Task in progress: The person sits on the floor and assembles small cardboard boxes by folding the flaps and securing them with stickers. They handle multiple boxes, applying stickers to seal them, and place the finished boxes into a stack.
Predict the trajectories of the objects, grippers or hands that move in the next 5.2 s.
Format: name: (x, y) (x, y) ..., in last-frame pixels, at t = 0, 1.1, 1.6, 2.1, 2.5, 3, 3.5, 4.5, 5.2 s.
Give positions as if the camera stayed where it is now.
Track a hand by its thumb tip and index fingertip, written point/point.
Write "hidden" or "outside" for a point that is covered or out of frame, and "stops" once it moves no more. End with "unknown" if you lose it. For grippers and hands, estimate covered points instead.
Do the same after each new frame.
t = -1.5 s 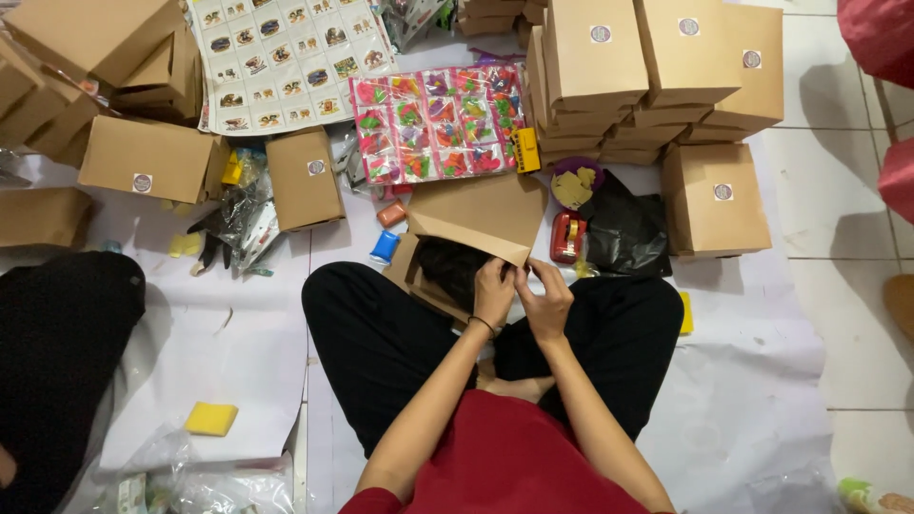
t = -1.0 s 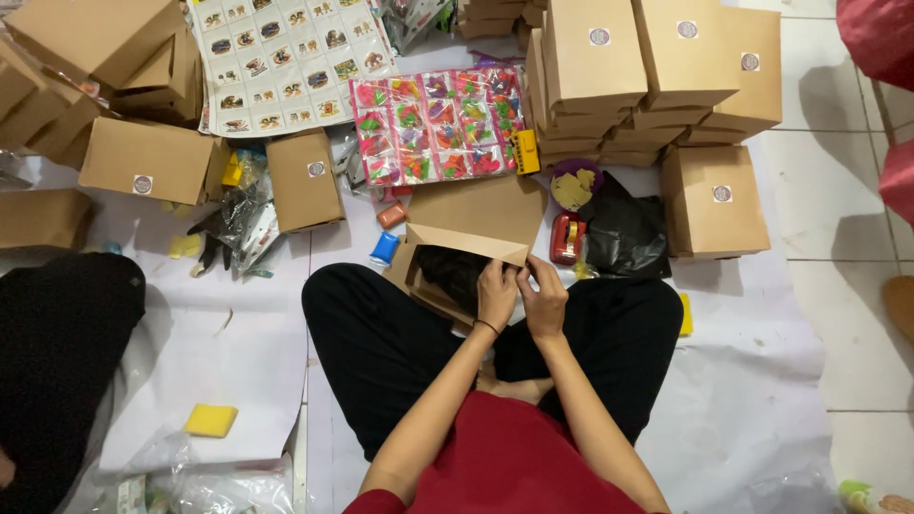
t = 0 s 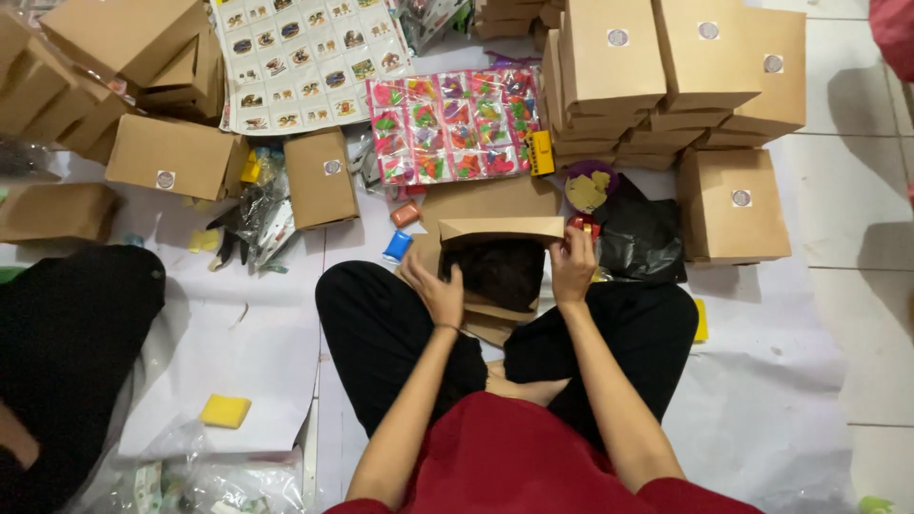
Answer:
brown cardboard box: (494, 261) (489, 268) (494, 268) (493, 253) (494, 247) (505, 224) (501, 224) stops
left hand: (457, 267)/(419, 251) (461, 283)/(446, 275) (463, 288)/(442, 270) (466, 277)/(454, 279) (465, 267)/(459, 273) (514, 255)/(509, 261) (515, 248)/(511, 262) stops
right hand: (560, 238)/(563, 228) (558, 288)/(546, 276) (547, 281)/(545, 282) (544, 266)/(550, 265) (546, 255)/(552, 255) (542, 253)/(548, 255) (535, 258)/(543, 261) stops

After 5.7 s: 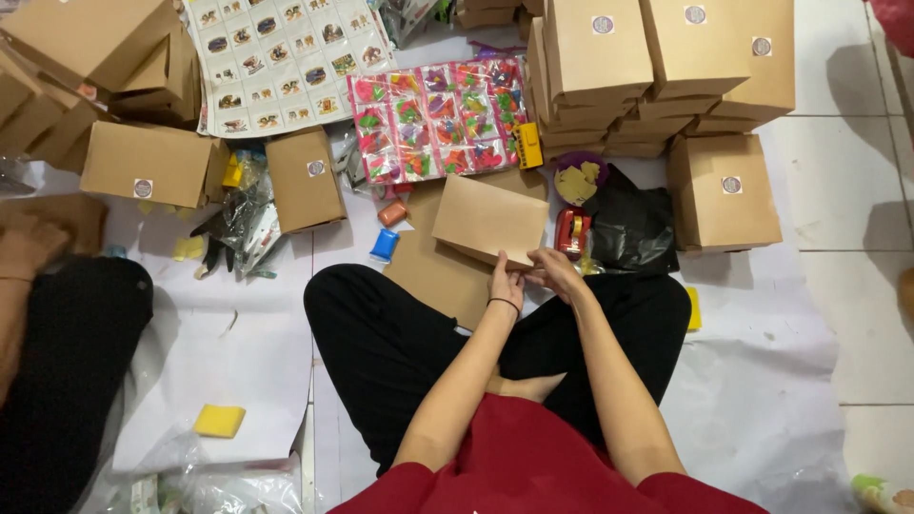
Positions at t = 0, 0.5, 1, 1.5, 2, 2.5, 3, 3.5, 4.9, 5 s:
brown cardboard box: (490, 221) (492, 218) (492, 226) (482, 239) (481, 238) (482, 234) stops
left hand: (503, 239)/(505, 254) (458, 230)/(422, 227) (442, 224)/(437, 222) (439, 262)/(434, 258) (436, 262)/(414, 252) (454, 238)/(458, 217) (466, 229)/(451, 209) (453, 230)/(443, 209) (457, 249)/(456, 272) (456, 248)/(451, 272)
right hand: (527, 250)/(531, 256) (522, 248)/(539, 247) (534, 250)/(543, 243) (531, 240)/(533, 233) (529, 239)/(534, 231) (519, 262)/(508, 198) (528, 211)/(536, 204) (510, 203)/(516, 195) (528, 250)/(539, 238) (526, 250)/(535, 237)

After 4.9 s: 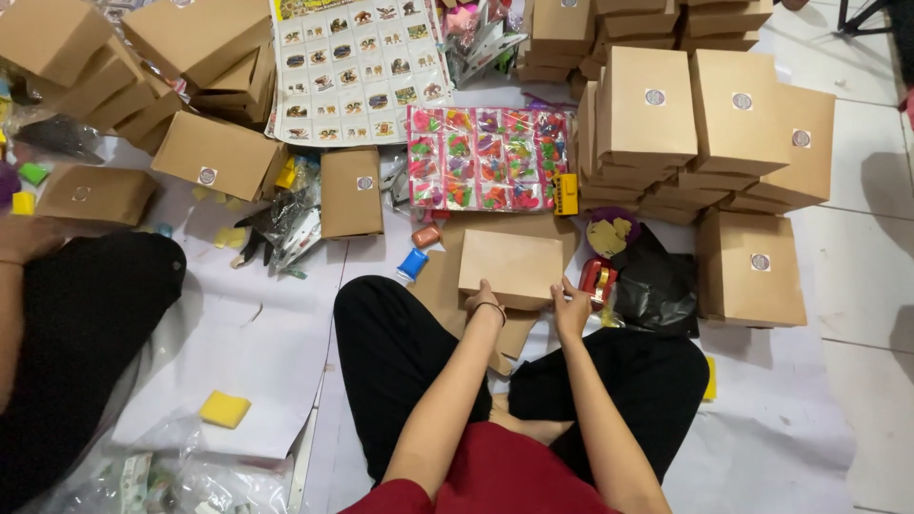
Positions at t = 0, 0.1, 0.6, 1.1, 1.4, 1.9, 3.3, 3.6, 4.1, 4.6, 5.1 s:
brown cardboard box: (511, 268) (513, 263) (510, 258) (512, 255) (513, 251) (512, 250) (519, 306) stops
left hand: (482, 274)/(476, 297) (481, 273)/(472, 297) (481, 263)/(478, 278) (493, 266)/(459, 249) (499, 286)/(496, 252) (490, 285)/(509, 243) (496, 301)/(483, 290) (514, 306)/(527, 279) (540, 320)/(548, 298) stops
right hand: (551, 285)/(562, 275) (549, 283)/(559, 273) (552, 276)/(557, 280) (561, 280)/(555, 294) (559, 278)/(555, 291) (533, 289)/(537, 264) (560, 305)/(558, 287) (558, 304)/(558, 286) (573, 289)/(575, 279) (603, 285)/(608, 285) (604, 279)/(598, 284)

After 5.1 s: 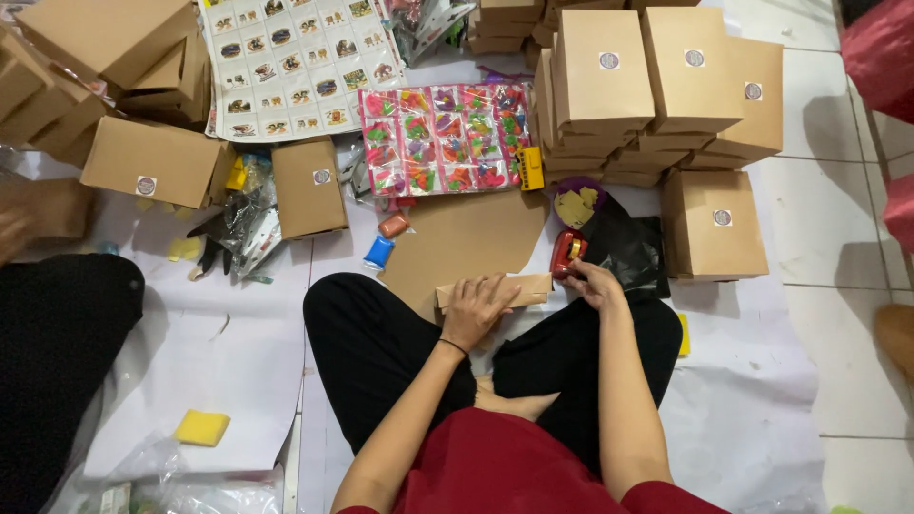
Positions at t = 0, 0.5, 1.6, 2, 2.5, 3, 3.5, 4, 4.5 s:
strip of clear tape: hidden hidden (561, 267) (511, 279) (513, 279) hidden hidden hidden hidden
left hand: (516, 309)/(521, 285) (515, 306)/(520, 283) (507, 302)/(507, 282) (503, 302)/(498, 284) (496, 307)/(497, 287) (487, 307)/(492, 285) (486, 293)/(490, 278) (491, 299)/(487, 284) (494, 299)/(484, 286)
right hand: (576, 259)/(570, 264) (568, 274)/(571, 279) (570, 273)/(572, 272) (518, 291)/(511, 284) (505, 298)/(521, 265) (522, 293)/(528, 274) (530, 279)/(544, 265) (504, 285)/(521, 267) (501, 288)/(520, 270)

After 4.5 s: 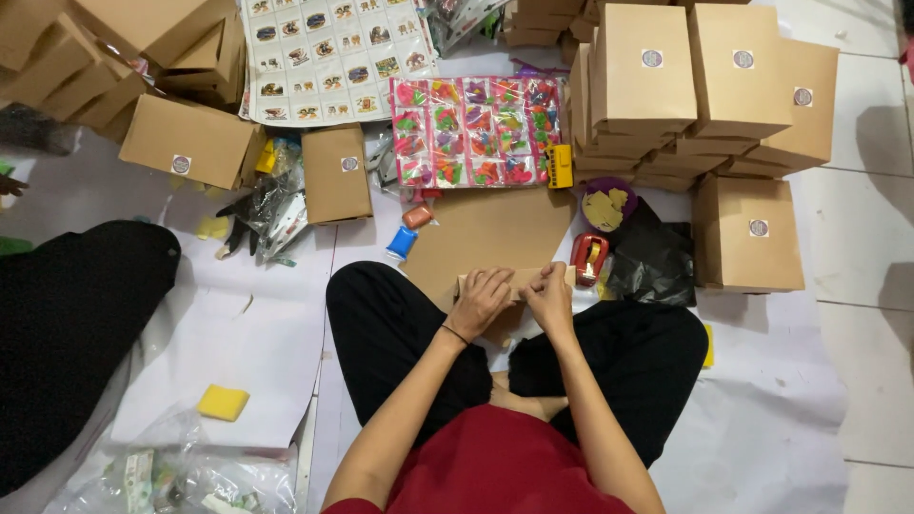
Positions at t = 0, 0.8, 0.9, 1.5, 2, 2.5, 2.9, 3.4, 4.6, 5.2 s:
brown cardboard box: (517, 286) (515, 287) (518, 287) (530, 293) (549, 306) (509, 285) stops
left hand: (515, 301)/(507, 287) (514, 301)/(519, 281) (518, 302)/(520, 285) (534, 311)/(522, 301) (490, 313)/(482, 304) (460, 267)/(443, 258) (467, 297)/(453, 290) (461, 307)/(449, 290) (409, 291)/(417, 279) (397, 294)/(405, 281)
right hand: (523, 290)/(544, 274) (521, 291)/(551, 279) (529, 302)/(553, 285) (547, 305)/(556, 305) (562, 301)/(587, 290) (511, 258)/(509, 233) (548, 297)/(562, 287) (560, 302)/(575, 282) (604, 214)/(599, 193) (591, 214)/(584, 208)

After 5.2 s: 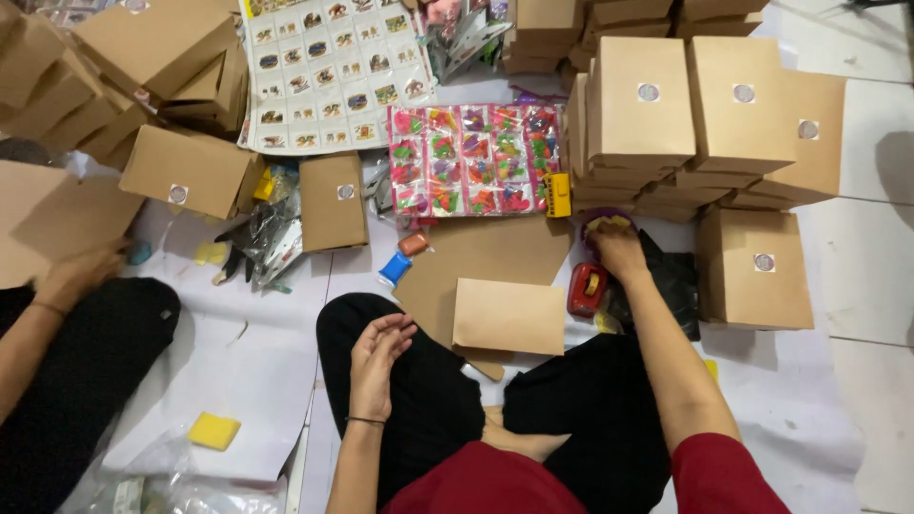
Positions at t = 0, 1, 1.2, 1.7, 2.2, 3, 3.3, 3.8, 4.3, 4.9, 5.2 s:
round sticker: hidden (611, 223) (614, 232) (573, 361) (562, 401) (551, 396) (554, 411) (558, 424) (565, 418) stops
left hand: (394, 332)/(403, 318) (417, 344)/(425, 332) (472, 348)/(478, 331) (562, 379)/(561, 364) (534, 412)/(551, 393) (544, 444)/(548, 419) (538, 445)/(538, 430) (546, 454)/(550, 438) (553, 455)/(553, 440) (549, 454)/(557, 442) (554, 454)/(559, 446)
right hand: (598, 242)/(591, 235) (611, 222)/(620, 215) (620, 236)/(627, 221) (582, 369)/(595, 355) (571, 426)/(583, 413) (555, 427)/(556, 413) (549, 436)/(552, 419) (557, 439)/(562, 423) (569, 429)/(576, 419) (574, 422)/(579, 409) (574, 417)/(582, 409)

